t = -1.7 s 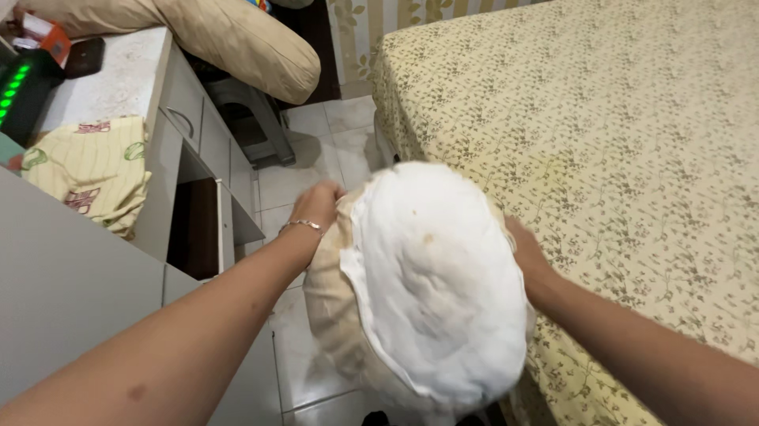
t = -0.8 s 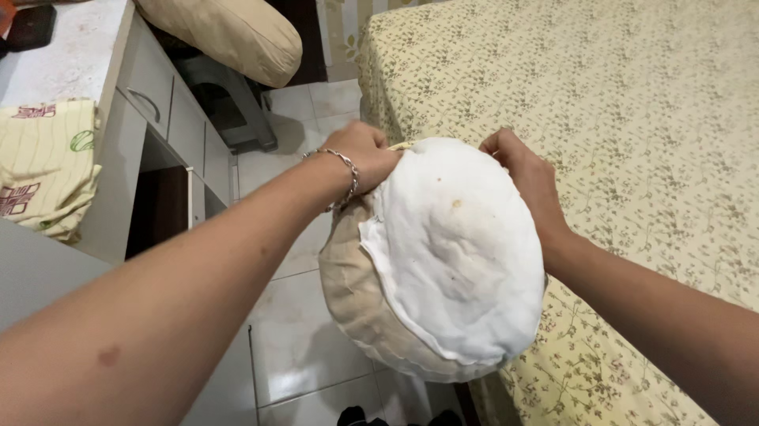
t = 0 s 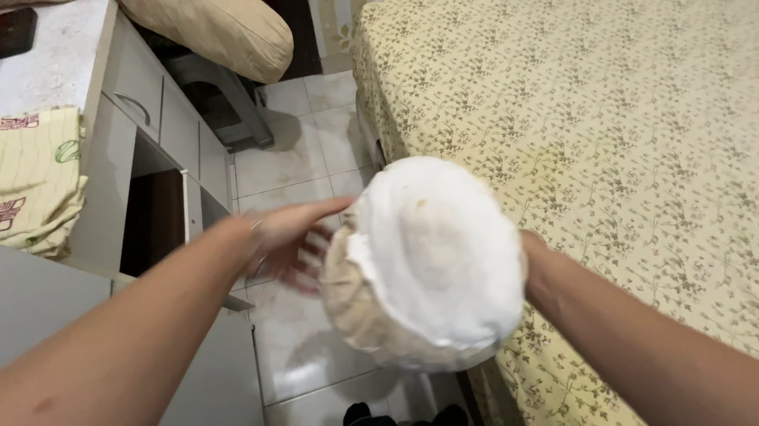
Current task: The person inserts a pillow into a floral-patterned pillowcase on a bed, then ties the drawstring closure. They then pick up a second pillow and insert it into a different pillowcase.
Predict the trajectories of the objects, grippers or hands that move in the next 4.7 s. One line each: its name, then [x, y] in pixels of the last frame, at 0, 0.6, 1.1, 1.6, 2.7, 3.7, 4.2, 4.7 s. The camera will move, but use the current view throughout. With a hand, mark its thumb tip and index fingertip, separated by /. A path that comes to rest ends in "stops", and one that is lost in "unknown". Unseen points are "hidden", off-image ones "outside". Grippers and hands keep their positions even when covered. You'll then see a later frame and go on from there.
white and beige bolster pillow: [425, 266] [408, 186] [417, 157] [436, 220] [439, 265] [362, 271] [430, 269] [396, 226]
yellow floral drawstring bolster cover: [376, 204] [394, 291] [395, 250] [416, 281] [406, 288] [378, 302] [428, 296] [394, 263]
left hand: [344, 204]/[339, 253] [366, 212]/[384, 225] [346, 146]/[352, 154] [301, 51]/[311, 62] [425, 127]/[405, 148] [357, 184]/[354, 186] [407, 186]/[399, 201] [345, 138]/[342, 160]
right hand: [463, 223]/[444, 236] [469, 181]/[445, 202] [518, 135]/[511, 156] [523, 186]/[510, 200] [406, 224]/[411, 152] [364, 287]/[348, 213] [409, 292]/[356, 234] [505, 216]/[488, 223]

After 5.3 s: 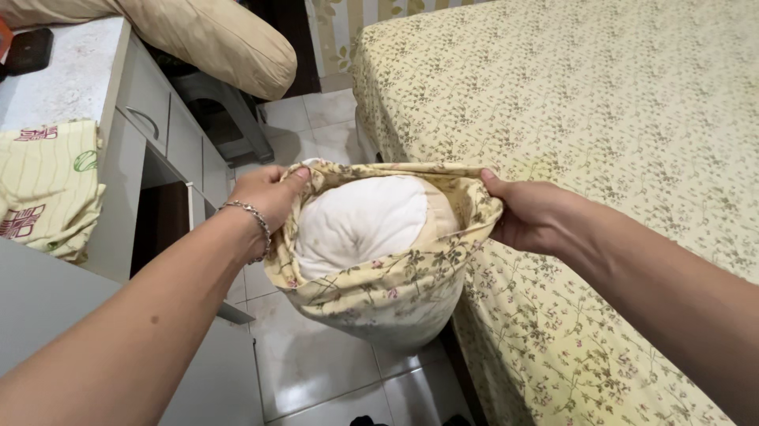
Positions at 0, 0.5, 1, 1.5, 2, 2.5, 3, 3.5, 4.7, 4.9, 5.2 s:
white and beige bolster pillow: [374, 231] [386, 241] [373, 232] [406, 246] [435, 294] [427, 297] [455, 251] [448, 241] [339, 213] [341, 235] [414, 235]
yellow floral drawstring bolster cover: [382, 272] [391, 283] [389, 279] [409, 300] [436, 333] [422, 331] [439, 277] [437, 299] [348, 265] [356, 269] [407, 268]
left hand: [309, 170]/[311, 185] [319, 185]/[316, 191] [273, 253]/[287, 266] [328, 175]/[333, 212] [361, 191]/[366, 220] [387, 199]/[360, 196] [513, 346]/[489, 304] [431, 309]/[413, 301] [412, 68]/[418, 107] [424, 75]/[439, 112] [491, 34]/[515, 81]
right hand: [481, 166]/[464, 188] [437, 177]/[454, 181] [480, 180]/[464, 181] [494, 197]/[502, 217] [416, 225]/[411, 210] [445, 90]/[469, 100] [437, 10]/[446, 34] outside [407, 145]/[402, 132] [340, 232]/[360, 179] [417, 249]/[414, 204]

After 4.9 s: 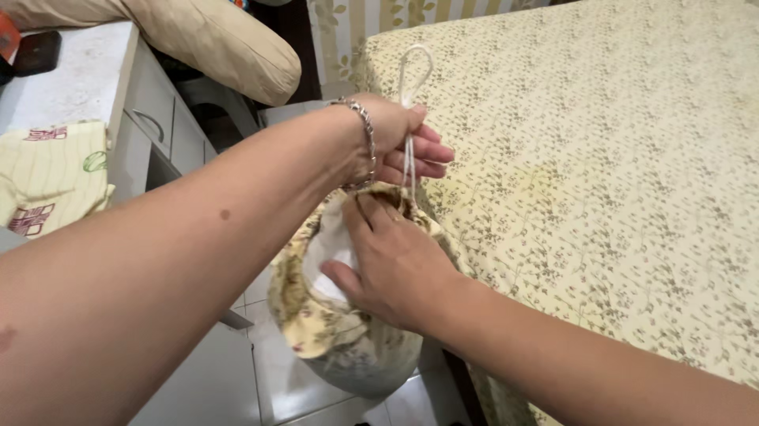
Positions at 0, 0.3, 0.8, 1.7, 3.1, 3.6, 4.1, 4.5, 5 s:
white and beige bolster pillow: [338, 266] [412, 264] [432, 250] [417, 255] [439, 288] [410, 316] [413, 321] [418, 301] [440, 290]
yellow floral drawstring bolster cover: [353, 302] [406, 299] [415, 295] [418, 285] [425, 316] [397, 345] [395, 356] [404, 334] [431, 319]
left hand: [418, 105]/[435, 140] [484, 68]/[510, 112] [483, 55]/[510, 93] [444, 46]/[477, 79] [388, 34]/[428, 61] [418, 104]/[388, 156] [414, 242]/[422, 224] [415, 230]/[409, 231] [409, 216]/[403, 225]
right hand: [337, 263]/[356, 208] [416, 277]/[412, 229] [386, 271]/[420, 247] [416, 250]/[406, 211] [447, 219]/[438, 217] [389, 249]/[383, 264] [406, 218]/[394, 233] [407, 204]/[398, 222] [418, 200]/[403, 213]

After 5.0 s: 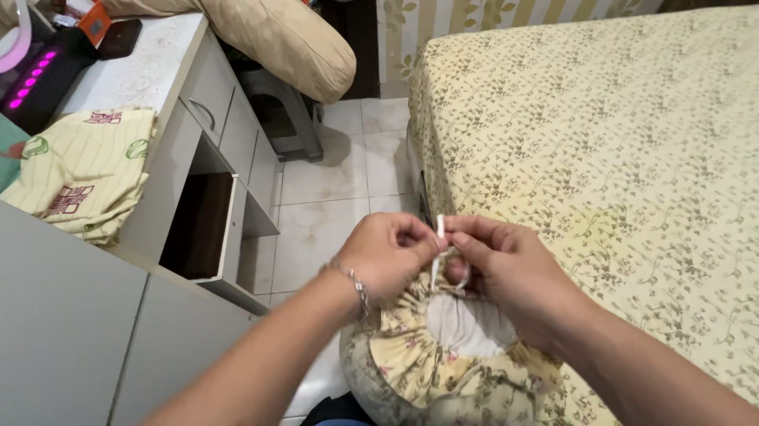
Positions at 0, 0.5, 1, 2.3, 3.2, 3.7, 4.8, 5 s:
white and beige bolster pillow: [463, 331] [467, 330] [464, 327] [419, 313] [433, 312] [436, 318] [448, 321] [440, 325]
yellow floral drawstring bolster cover: [448, 361] [449, 360] [449, 356] [414, 339] [421, 335] [429, 335] [432, 349] [427, 347]
left hand: [443, 246]/[436, 252] [465, 253]/[464, 218] [446, 232]/[447, 255] [399, 192]/[381, 204] [418, 258]/[410, 261] [426, 262]/[413, 263] [430, 260]/[430, 266] [431, 261]/[432, 271]
right hand: [456, 232]/[438, 242] [459, 222]/[445, 242] [453, 269]/[449, 255] [396, 268]/[392, 267] [427, 245]/[421, 242] [433, 266]/[428, 260] [440, 262]/[438, 240] [433, 284]/[440, 261]

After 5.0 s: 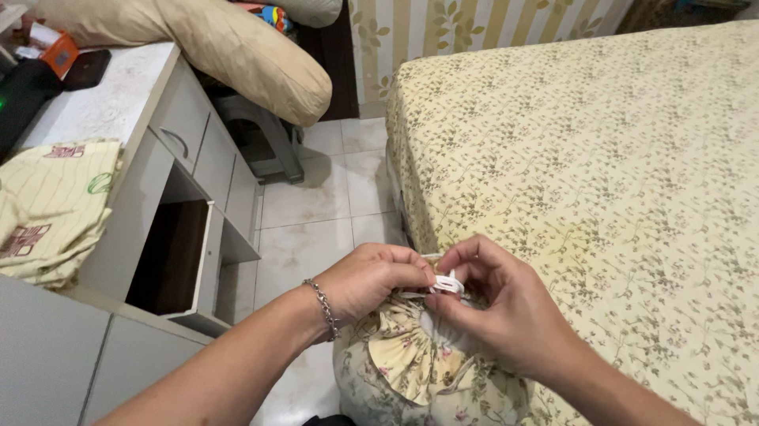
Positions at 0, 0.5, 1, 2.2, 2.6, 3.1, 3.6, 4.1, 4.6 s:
white and beige bolster pillow: [441, 341] [448, 327] [457, 318] hidden hidden hidden hidden hidden hidden
yellow floral drawstring bolster cover: [429, 364] [429, 354] [439, 341] [664, 397] outside [603, 387] [655, 365] [660, 408] [675, 419]
left hand: [429, 276]/[430, 285] [437, 278]/[437, 286] [383, 261]/[370, 261] [392, 309]/[383, 347] [400, 350]/[395, 379] [555, 254]/[543, 273] [629, 251]/[595, 198] [483, 175]/[480, 214] [492, 266]/[501, 271]
right hand: [433, 299]/[439, 276] [464, 292]/[461, 287] [467, 333]/[501, 257] outside outside outside unknown

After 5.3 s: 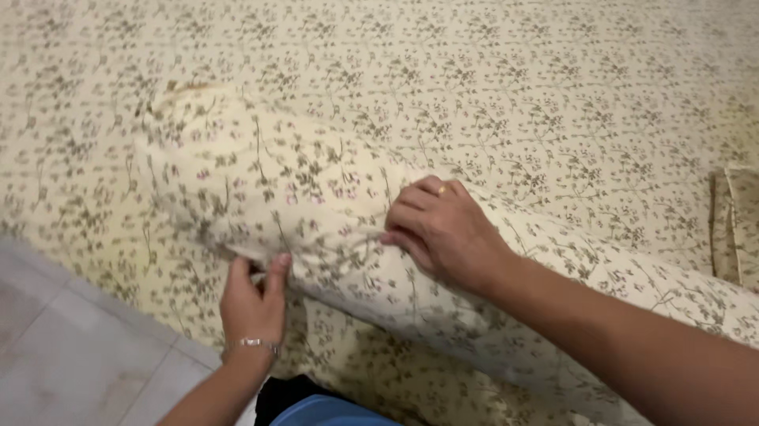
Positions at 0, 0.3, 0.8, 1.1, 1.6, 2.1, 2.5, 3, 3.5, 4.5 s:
yellow floral drawstring bolster cover: [433, 266] [456, 263] [413, 238] [429, 238] [470, 256] [440, 227] [445, 240] [473, 208] [528, 132] [590, 83]
left hand: [286, 256]/[266, 266] [391, 305]/[389, 306] [460, 284]/[447, 321] [479, 201]/[468, 231] [488, 251]/[407, 210] [458, 274]/[418, 292] [390, 212]/[403, 250] [459, 107]/[428, 130] [549, 48]/[529, 38] [569, 134]/[541, 170]
right hand: [383, 243]/[400, 236] [507, 229]/[520, 232] [677, 280]/[688, 283] [626, 321]/[613, 320] [624, 336]/[612, 344] [587, 287]/[593, 302] [550, 263]/[572, 247] [554, 188]/[569, 222] [544, 122]/[586, 119] [585, 157]/[643, 154]

